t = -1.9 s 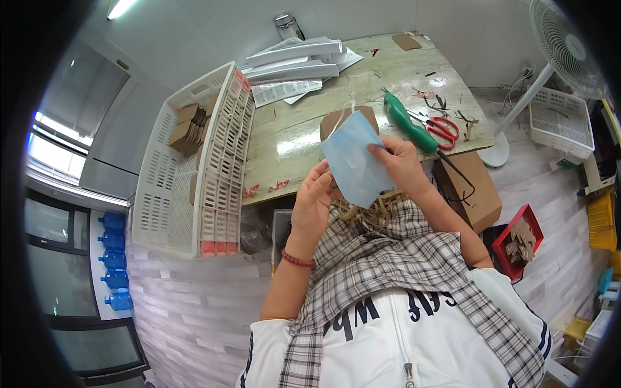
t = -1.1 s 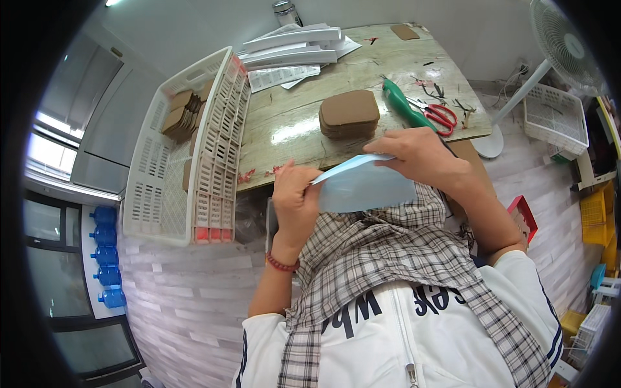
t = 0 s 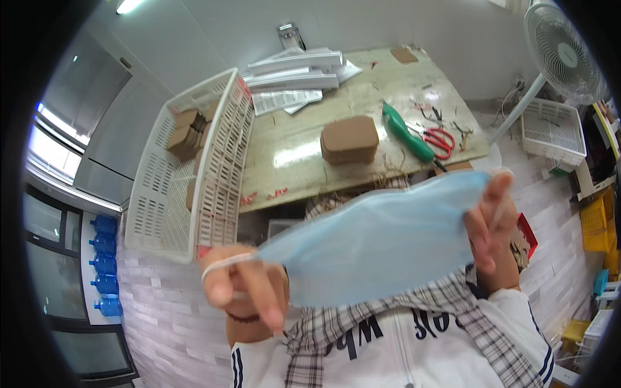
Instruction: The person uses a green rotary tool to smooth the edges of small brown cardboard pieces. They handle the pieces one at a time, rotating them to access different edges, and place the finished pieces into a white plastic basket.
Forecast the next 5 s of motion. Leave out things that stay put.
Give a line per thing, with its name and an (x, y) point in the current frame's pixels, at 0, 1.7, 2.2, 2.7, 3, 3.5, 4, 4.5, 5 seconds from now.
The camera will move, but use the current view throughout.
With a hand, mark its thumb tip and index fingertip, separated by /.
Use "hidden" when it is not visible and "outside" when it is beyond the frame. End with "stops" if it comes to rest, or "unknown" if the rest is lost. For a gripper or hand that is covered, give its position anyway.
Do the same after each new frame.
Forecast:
left hand: (207, 293)/(222, 295) outside outside outside outside outside outside (339, 134)/(332, 109) (338, 137)/(325, 123)

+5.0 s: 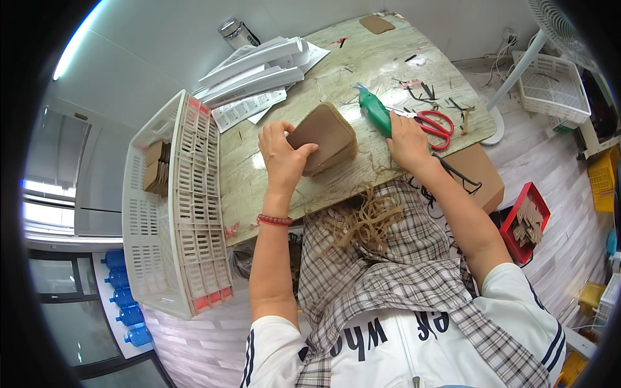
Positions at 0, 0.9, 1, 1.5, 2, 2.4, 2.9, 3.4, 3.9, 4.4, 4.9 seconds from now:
green rotary tool: (382, 118) (396, 201) (395, 201) (399, 197) (410, 188) (420, 205) (414, 215) (414, 224) (406, 232) (399, 232) (395, 210)
brown cardboard piece: (320, 133) (295, 154) (298, 154) (322, 161) (341, 172) (338, 188) (352, 212) (333, 229) (329, 236) (345, 245) (276, 205)
left hand: (313, 145)/(293, 132) (302, 163)/(291, 151) (305, 164)/(292, 150) (333, 169)/(320, 152) (350, 182)/(336, 165) (335, 194)/(330, 176) (347, 219)/(347, 197) (323, 225)/(320, 210) (322, 219)/(320, 211) (341, 230)/(340, 220) (271, 199)/(265, 184)
right hand: (389, 140)/(393, 115) (401, 214)/(400, 200) (399, 217)/(398, 201) (401, 212)/(400, 195) (415, 203)/(411, 194) (427, 216)/(423, 204) (419, 229)/(419, 213) (423, 233)/(419, 230) (418, 241)/(416, 236) (411, 245)/(408, 233) (402, 223)/(400, 217)

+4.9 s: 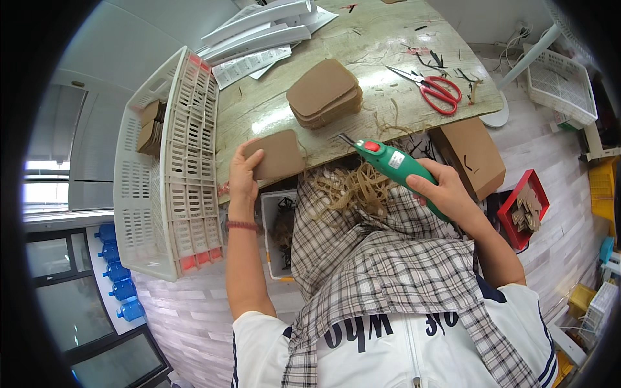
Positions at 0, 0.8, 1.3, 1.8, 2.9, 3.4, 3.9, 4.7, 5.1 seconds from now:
green rotary tool: (401, 167) (417, 165) (409, 149) (412, 146) (425, 169) (421, 171) (416, 183) (377, 178) (407, 172)
brown cardboard piece: (321, 86) (302, 76) (309, 88) (334, 98) (354, 148) (356, 176) (336, 178) (341, 202) (270, 155)
left hand: (268, 154)/(263, 139) (297, 93)/(287, 87) (315, 102)/(304, 89) (339, 112)/(327, 97) (338, 160)/(339, 138) (341, 178)/(344, 162) (323, 162)/(321, 156) (337, 184)/(337, 166) (256, 140)/(246, 127)
right hand: (408, 180)/(404, 176) (425, 181)/(420, 174) (415, 167)/(412, 159) (416, 163)/(414, 154) (433, 186)/(431, 173) (430, 184)/(425, 181) (430, 195)/(425, 192) (392, 190)/(390, 185) (415, 182)/(414, 181)

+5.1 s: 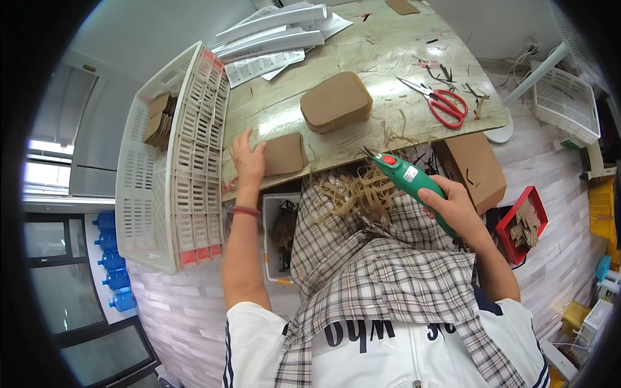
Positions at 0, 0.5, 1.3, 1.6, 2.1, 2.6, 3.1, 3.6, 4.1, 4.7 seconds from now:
green rotary tool: (411, 181) (420, 179) (424, 163) (431, 154) (442, 146) (443, 175) (435, 178) (431, 190) (423, 196) (405, 174)
brown cardboard piece: (279, 155) (298, 157) (298, 157) (298, 157) (298, 157) (298, 157) (298, 157) (298, 157) (298, 157) hidden
brown cardboard piece: (334, 98) (334, 96) (336, 94) (361, 105) (376, 118) (367, 140) (371, 172) (344, 174) (359, 190) (307, 165)
left hand: (264, 140)/(255, 127) (319, 106)/(305, 92) (340, 106)/(328, 93) (365, 118)/(354, 102) (379, 134)/(367, 116) (354, 152)/(355, 132) (357, 178)/(362, 158) (333, 163)/(332, 153) (351, 177)/(352, 168) (293, 154)/(294, 141)
right hand: (419, 192)/(417, 191) (426, 194)/(424, 190) (428, 179)/(424, 173) (434, 169)/(430, 164) (446, 162)/(440, 159) (452, 192)/(448, 182) (445, 192)/(438, 192) (445, 203)/(437, 201) (435, 208)/(431, 206) (414, 187)/(410, 186)

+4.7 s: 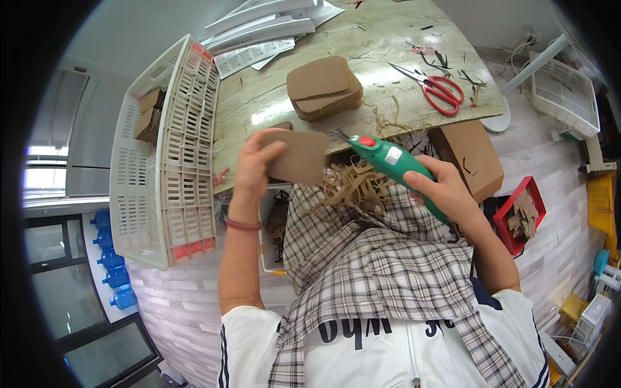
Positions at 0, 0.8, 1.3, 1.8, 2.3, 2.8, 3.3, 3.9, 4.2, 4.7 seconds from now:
green rotary tool: (397, 163) (418, 169) (420, 150) (419, 151) (428, 137) (430, 133) (441, 156) (428, 167) (429, 172) (422, 182)
brown cardboard piece: (295, 156) (273, 144) stops
brown cardboard piece: (317, 78) (313, 73) (325, 80) (342, 84) (373, 103) (382, 117) (364, 122) (374, 158) (359, 163) (340, 164)
left hand: (281, 145)/(282, 132) (295, 84)/(282, 69) (325, 97)/(309, 81) (342, 99)/(324, 85) (374, 120)/(360, 101) (383, 131)/(369, 111) (351, 137)/(348, 112) (361, 170)/(363, 143) (343, 164)/(340, 148) (328, 152)/(327, 142)
right hand: (406, 176)/(402, 176) (426, 182)/(422, 179) (428, 169)/(424, 163) (423, 171)/(419, 163) (430, 155)/(427, 149) (436, 150)/(430, 147) (453, 173)/(444, 169) (437, 185)/(432, 176) (440, 187)/(433, 185) (435, 196)/(428, 195)

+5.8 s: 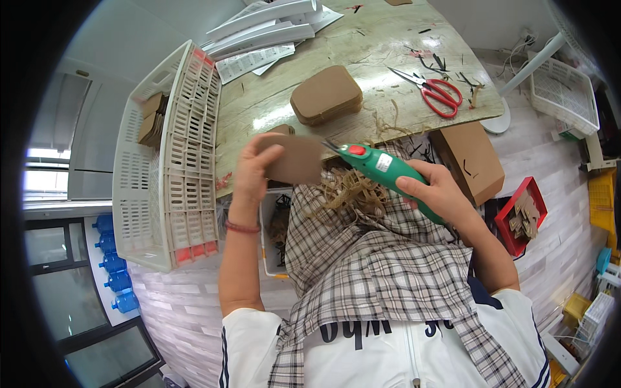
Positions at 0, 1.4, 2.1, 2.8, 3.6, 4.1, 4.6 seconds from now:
green rotary tool: (387, 169) (419, 154) (428, 138) (440, 166) (429, 176) (421, 184) (410, 184)
brown cardboard piece: (289, 158) (271, 147) stops
brown cardboard piece: (324, 90) (330, 86) (368, 104) (360, 132) (350, 164) (337, 166) (357, 185)
left hand: (280, 149)/(280, 136) (336, 97)/(317, 83) (375, 119)/(361, 101) (348, 145)/(350, 121) (338, 163)/(336, 149) (327, 154)/(328, 144) (353, 174)/(352, 164)
right hand: (398, 182)/(393, 181) (426, 169)/(421, 163) (432, 155)/(428, 151) (449, 182)/(444, 174) (440, 191)/(433, 189) (436, 196)/(428, 194) (424, 200)/(420, 191)

